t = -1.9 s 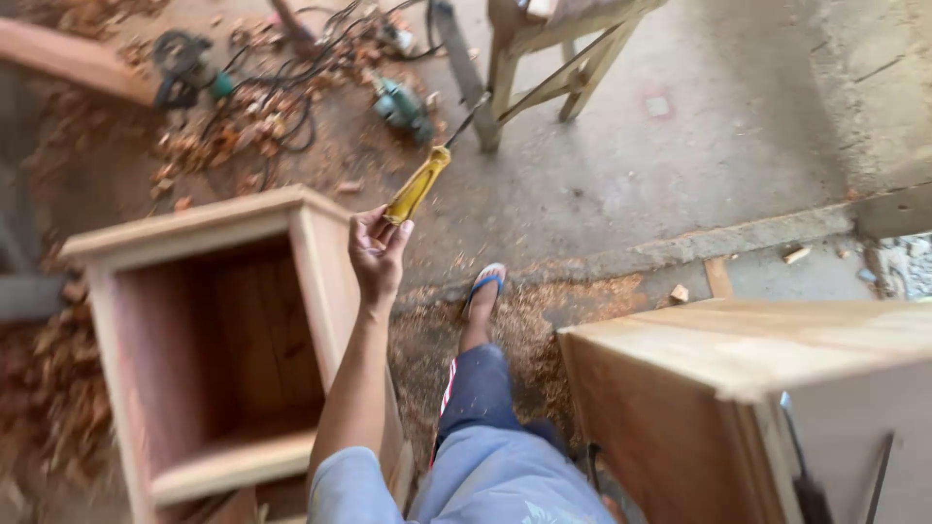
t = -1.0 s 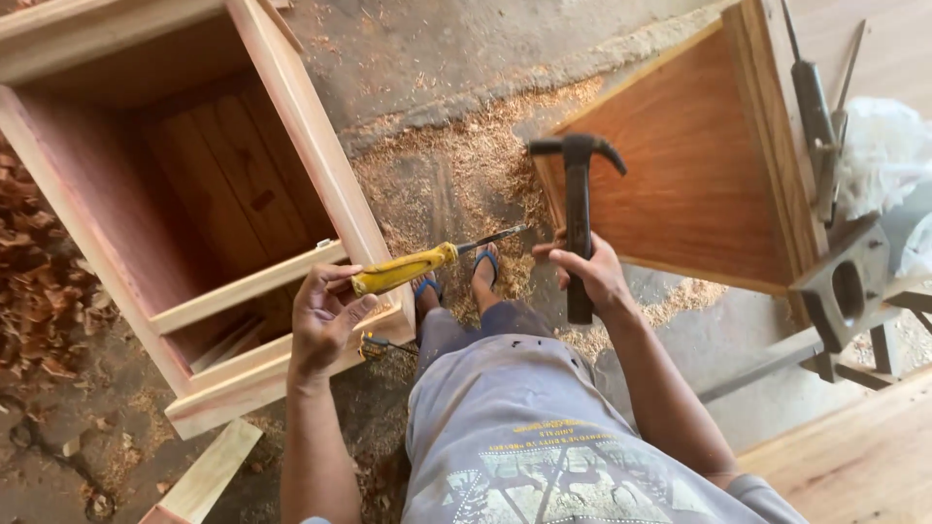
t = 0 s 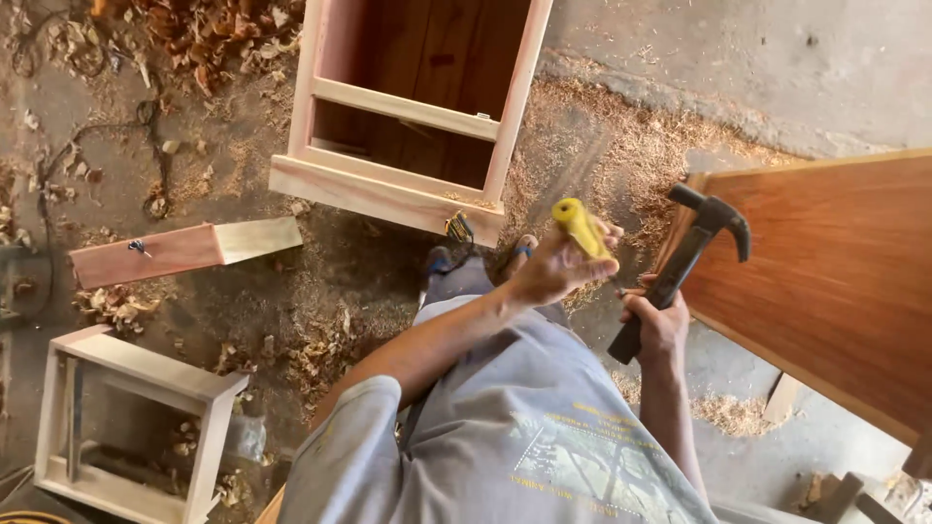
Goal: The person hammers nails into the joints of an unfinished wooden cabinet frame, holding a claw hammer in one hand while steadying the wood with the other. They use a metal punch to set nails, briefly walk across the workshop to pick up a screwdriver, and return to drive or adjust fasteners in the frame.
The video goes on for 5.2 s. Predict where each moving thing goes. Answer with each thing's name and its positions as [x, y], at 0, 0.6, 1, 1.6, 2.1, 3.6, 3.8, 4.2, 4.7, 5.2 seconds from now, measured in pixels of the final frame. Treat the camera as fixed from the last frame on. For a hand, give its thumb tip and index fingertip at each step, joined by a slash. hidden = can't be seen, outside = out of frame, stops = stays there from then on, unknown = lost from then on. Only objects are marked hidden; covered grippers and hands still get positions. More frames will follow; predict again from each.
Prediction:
yellow-handled chisel: [581, 229] [607, 232] [631, 194] [505, 186] [528, 181] [707, 253] [710, 253] [715, 255] [720, 257] [743, 275]
dark claw hammer: [679, 265] [733, 287] [747, 339] [634, 377] [619, 393] [646, 431] [652, 428] [638, 424] [639, 418] [652, 425]
left hand: [609, 267]/[606, 235] [624, 233]/[610, 207] [609, 180]/[616, 159] [493, 153]/[531, 157] [505, 142]/[559, 150] [689, 285]/[703, 290] [685, 290]/[693, 294] [684, 282]/[687, 289] [691, 285]/[695, 299] [711, 305]/[716, 310]
right hand: [633, 296]/[650, 279] [690, 310]/[713, 305] [704, 340]/[711, 345] [613, 377]/[617, 382] [597, 389]/[598, 395] [645, 438]/[632, 436] [653, 439]/[635, 425] [639, 428]/[626, 418] [641, 420]/[627, 411] [655, 437]/[640, 417]

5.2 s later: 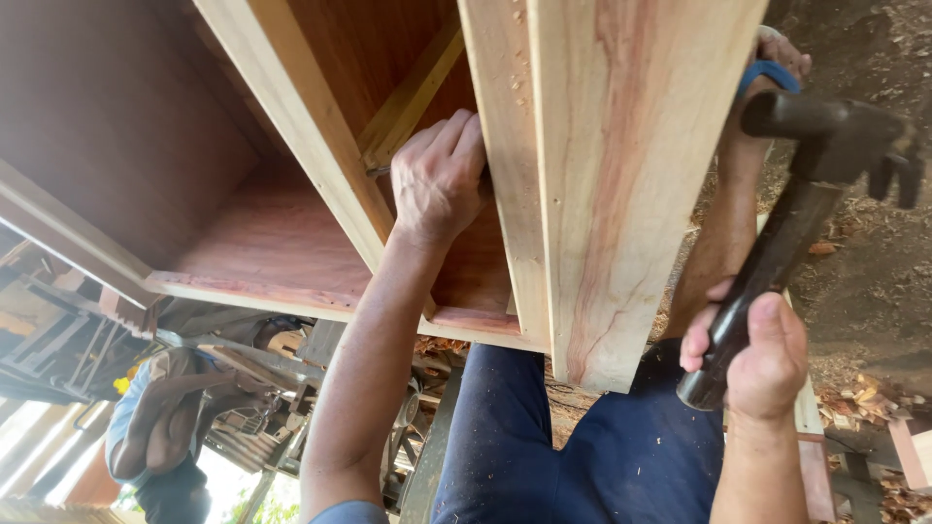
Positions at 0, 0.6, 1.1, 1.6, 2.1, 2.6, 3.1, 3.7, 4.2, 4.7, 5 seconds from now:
yellow-handled chisel: [380, 170] [381, 170] [381, 172] [395, 193] [407, 212] [407, 246] [375, 231] [370, 163] [362, 157] [367, 159] hidden
dark claw hammer: [786, 236] [716, 235] [805, 241] [824, 242] [767, 235] [773, 231] [765, 232] [758, 237] [741, 242] [726, 237] [687, 249]
left hand: [474, 138]/[480, 128] [490, 146]/[483, 131] [483, 153]/[479, 135] [488, 148]/[482, 120] [382, 217]/[351, 139] [388, 251]/[361, 242] [460, 207]/[456, 176] [460, 164]/[465, 156] [482, 175]/[475, 144] [480, 164]/[479, 139] [492, 159]/[474, 133]
right hand: [777, 297]/[721, 293] [719, 285]/[681, 300] [782, 289]/[720, 302] [827, 287]/[756, 305] [771, 277]/[720, 285] [776, 270]/[729, 278] [768, 271]/[723, 277] [753, 284]/[707, 288] [740, 294]/[691, 295] [727, 288]/[676, 293] [695, 301]/[656, 307]

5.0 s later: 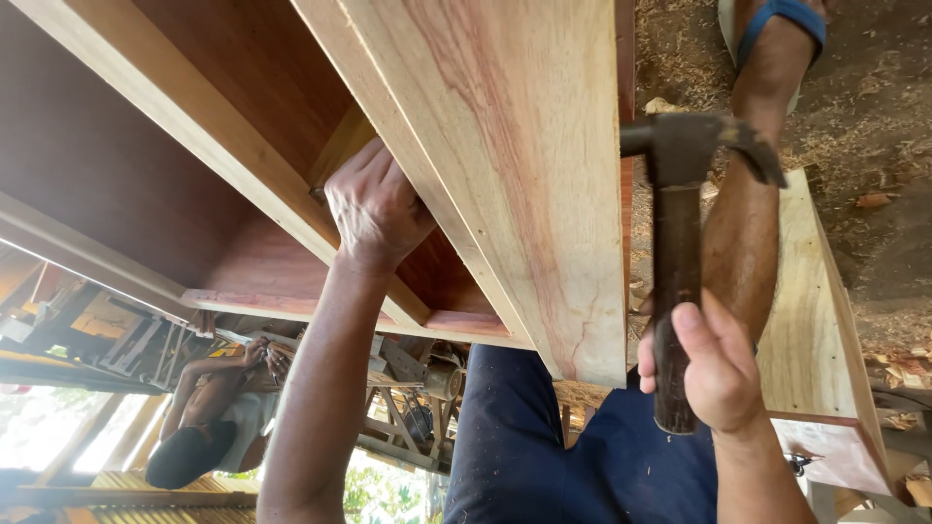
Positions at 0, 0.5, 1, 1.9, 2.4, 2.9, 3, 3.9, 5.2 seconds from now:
dark claw hammer: [677, 250] [763, 251] [805, 268] [752, 219] [649, 215] [641, 200] [677, 199] [693, 211] [739, 208]
left hand: [455, 173]/[431, 150] [446, 171]/[426, 153] [454, 174]/[419, 161] [439, 168]/[429, 149] [426, 152]/[418, 151] [400, 140]/[410, 138] [416, 145]/[415, 146] [444, 187]/[433, 159] [451, 162]/[427, 155]
right hand: [684, 308]/[648, 313] [765, 311]/[713, 308] [793, 292]/[719, 292] [721, 286]/[701, 280] [669, 254]/[644, 257] [648, 245]/[635, 254] [667, 237]/[647, 248] [686, 263]/[662, 265] [727, 264]/[694, 265]

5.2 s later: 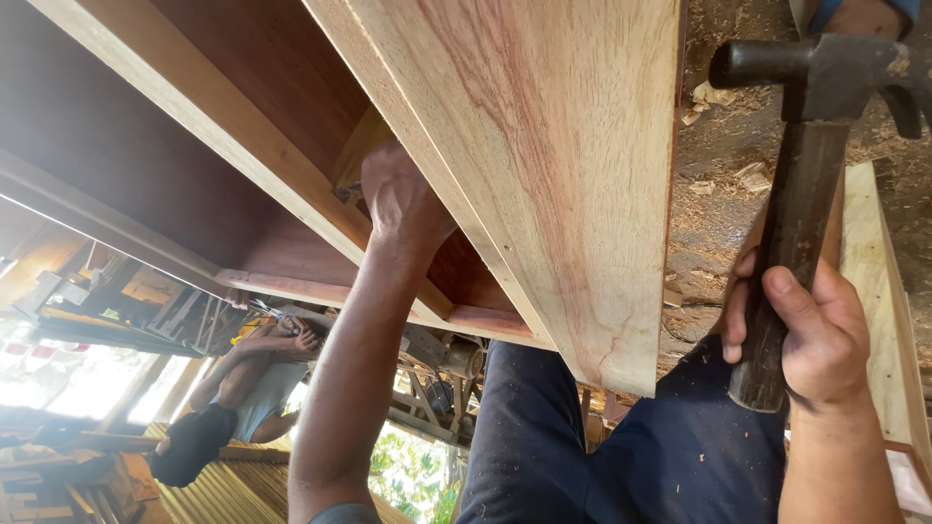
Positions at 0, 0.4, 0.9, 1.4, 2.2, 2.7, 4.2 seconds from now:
yellow-handled chisel: [351, 186] [372, 156] [400, 114] [431, 68] [491, 279] [471, 257] [468, 268]
dark claw hammer: [798, 211] [801, 212] [819, 215] [885, 291] [781, 417] [754, 419] [746, 478]
left hand: [479, 155]/[455, 147] [482, 178]/[456, 150] [480, 177]/[465, 146] [447, 88]/[426, 64] [519, 269]/[500, 257] [548, 261]/[459, 254] [540, 267]/[456, 261]
right hand: [780, 273]/[741, 271] [780, 283]/[743, 277] [791, 287]/[751, 279] [831, 342]/[798, 333] [669, 426]/[682, 415] [649, 431]/[657, 425] [637, 458]/[652, 441]

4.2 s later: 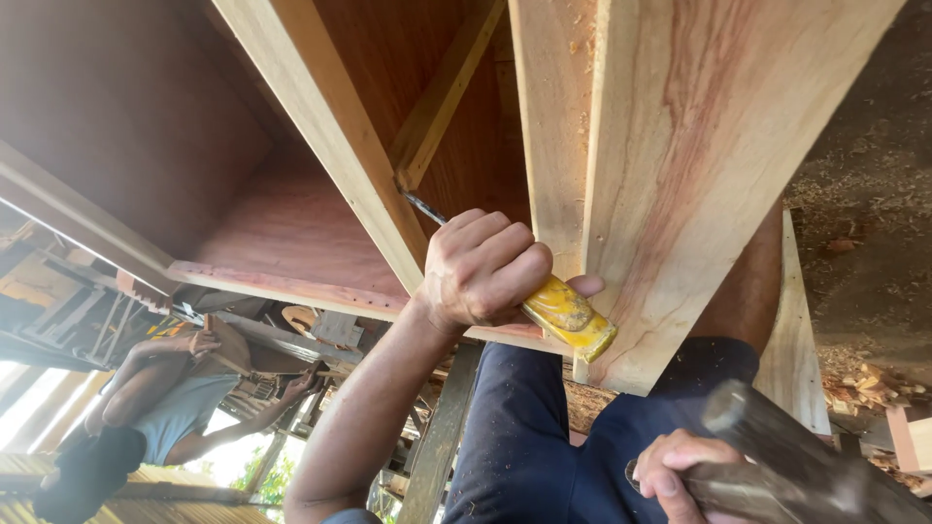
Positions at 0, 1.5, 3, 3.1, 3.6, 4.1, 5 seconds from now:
yellow-handled chisel: [524, 285] [482, 321] [513, 300] [509, 299] [509, 285] [490, 312] [491, 316]
dark claw hammer: [765, 483] [682, 478] [653, 479] [653, 477] [691, 499] [714, 486] [715, 491]
left hand: [600, 287]/[513, 278] [545, 310]/[480, 297] [582, 288]/[511, 283] [581, 277]/[503, 287] [587, 272]/[507, 273] [570, 296]/[495, 293] [572, 323]/[494, 307]
right hand: [657, 470]/[675, 454] [605, 449]/[621, 448] outside/[624, 512] [621, 465]/[619, 441] [631, 498]/[619, 505] [732, 510]/[642, 500] [680, 491]/[684, 491]

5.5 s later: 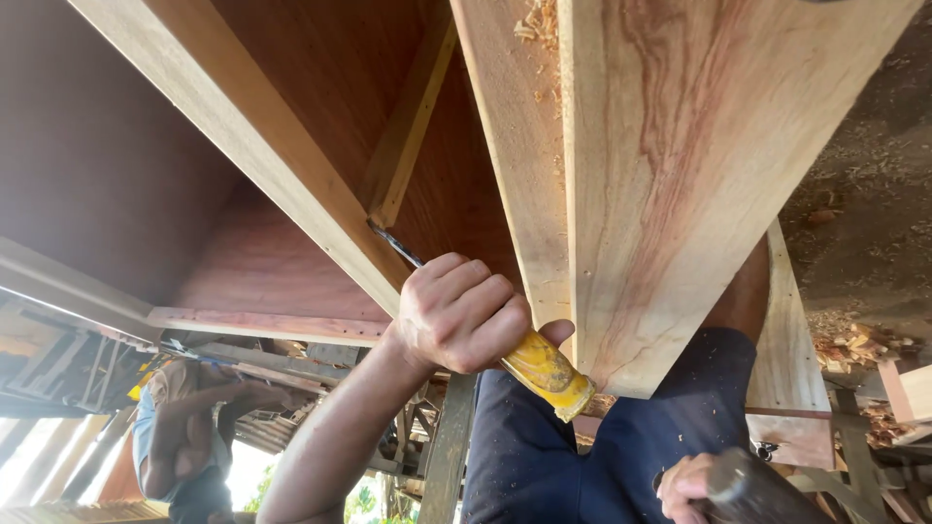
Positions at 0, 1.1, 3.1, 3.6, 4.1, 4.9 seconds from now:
yellow-handled chisel: [495, 332] [506, 340] [566, 300] [559, 297] [545, 282] [550, 299]
dark claw hammer: hidden [774, 476] hidden hidden [754, 402] [822, 419]
left hand: [572, 314]/[491, 322] [573, 313]/[507, 329] [577, 286]/[577, 267] [567, 276]/[561, 259] [547, 264]/[533, 246] [568, 288]/[559, 288]

